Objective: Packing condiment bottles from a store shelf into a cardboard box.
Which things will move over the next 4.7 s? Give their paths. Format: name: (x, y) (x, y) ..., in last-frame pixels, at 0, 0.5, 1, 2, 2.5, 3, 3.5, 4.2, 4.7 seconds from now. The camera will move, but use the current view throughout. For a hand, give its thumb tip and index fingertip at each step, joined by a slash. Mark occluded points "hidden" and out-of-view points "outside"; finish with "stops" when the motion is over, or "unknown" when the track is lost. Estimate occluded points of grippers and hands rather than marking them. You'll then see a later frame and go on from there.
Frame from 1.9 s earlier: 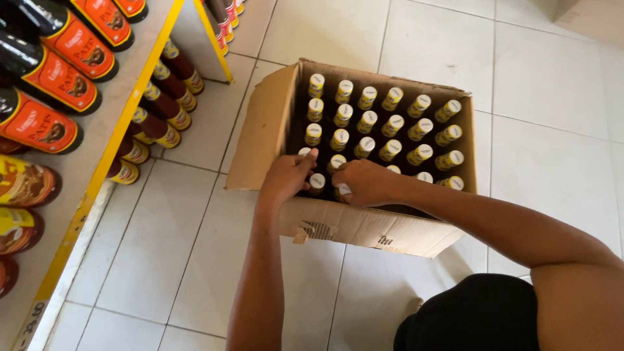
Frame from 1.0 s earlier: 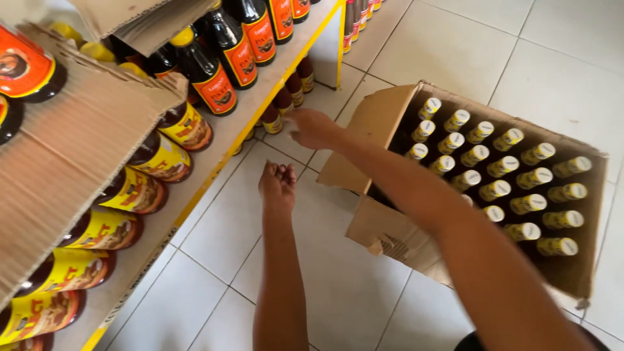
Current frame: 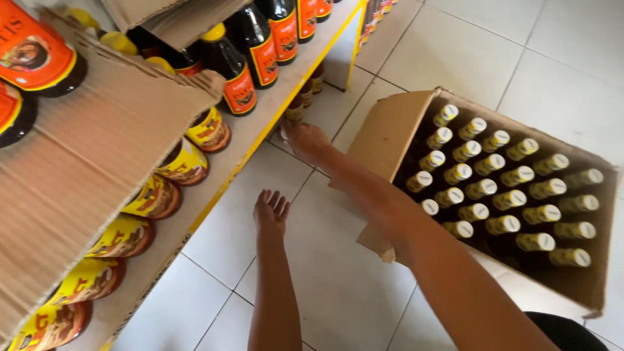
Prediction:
cardboard box: (497, 200) (497, 200) (497, 200) (497, 200) (497, 200) (497, 200) (497, 200) (483, 195) (485, 194)
red sauce bottle with yellow label: (288, 130) (348, 150) (503, 198) (516, 225) (496, 242) (483, 252) (481, 247) stops
left hand: (263, 192)/(269, 190) (311, 160)/(323, 164) (463, 185)/(469, 212) (487, 213)/(464, 226) (495, 214)/(476, 230) (485, 210)/(466, 225) (399, 159)/(406, 174) (384, 183)/(385, 182) (392, 185)/(393, 175)
right hand: (290, 141)/(288, 127) (357, 135)/(368, 114) (581, 177)/(580, 146) (566, 210)/(569, 186) (531, 247)/(536, 224) (500, 266)/(500, 243) (474, 236)/(485, 232) (292, 99)/(287, 75) (296, 101)/(288, 85)

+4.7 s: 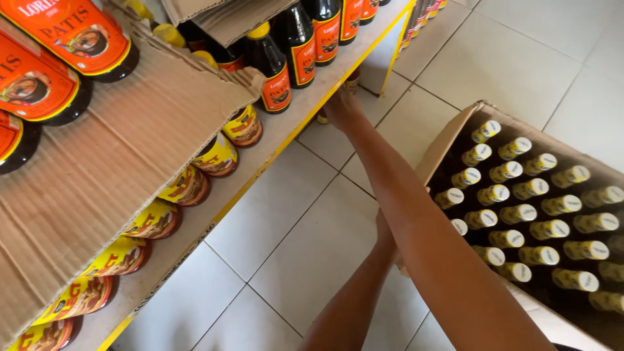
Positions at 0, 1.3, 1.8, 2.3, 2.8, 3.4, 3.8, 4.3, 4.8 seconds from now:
cardboard box: (527, 224) (538, 263) (538, 263) (538, 263) (538, 263) (538, 263) (538, 263) (538, 263) (550, 248)
red sauce bottle with yellow label: (325, 114) (520, 214) outside outside outside (617, 346) (594, 342) (587, 345) hidden
left hand: (422, 203)/(425, 192) (422, 185)/(437, 193) (577, 268)/(562, 294) (619, 308)/(577, 319) outside/(587, 305) outside/(582, 310) (617, 318)/(592, 307) (440, 200)/(431, 189) (422, 199)/(416, 193)
right hand: (327, 100)/(321, 83) (577, 211)/outside outside outside outside (593, 341)/(601, 330) (574, 342)/(576, 322) (472, 240)/(474, 238) (349, 140)/(349, 111)

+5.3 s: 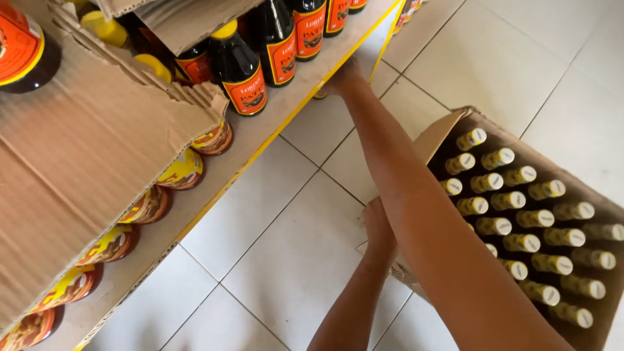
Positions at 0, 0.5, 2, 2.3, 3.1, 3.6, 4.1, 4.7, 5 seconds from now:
cardboard box: (512, 229) (512, 231) (570, 270) (570, 270) (570, 270) (570, 270) (466, 243) outside (548, 280)
red sauce bottle with yellow label: (323, 91) (330, 104) outside outside outside outside outside hidden hidden
left hand: (402, 200)/(397, 209) (402, 191)/(400, 189) (581, 272)/(582, 267) outside outside (613, 225)/(597, 228) (363, 162)/(346, 177) (559, 246)/(530, 240) (524, 282)/(501, 264)
right hand: (314, 80)/(316, 50) (334, 106)/(333, 91) outside outside outside/(609, 339) outside outside/(581, 348) outside (565, 330)/(566, 310)

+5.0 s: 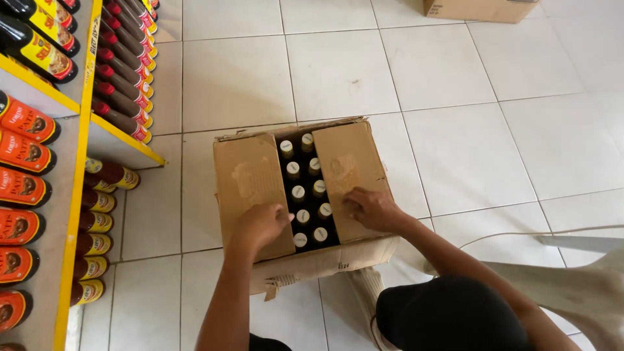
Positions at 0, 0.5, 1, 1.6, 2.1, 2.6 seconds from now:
cardboard box: (307, 200) (313, 203) (313, 195) (315, 184) (316, 153) (304, 162)
left hand: (291, 216)/(282, 213) (276, 214)/(219, 189) (246, 234)/(239, 252) (253, 269)/(224, 249) (307, 216)/(273, 179) (310, 200)/(288, 167)
right hand: (350, 216)/(344, 202) (352, 143)/(358, 129) (350, 102)/(364, 104) (372, 97)/(367, 79) (365, 113)/(365, 90) (359, 100)/(352, 97)

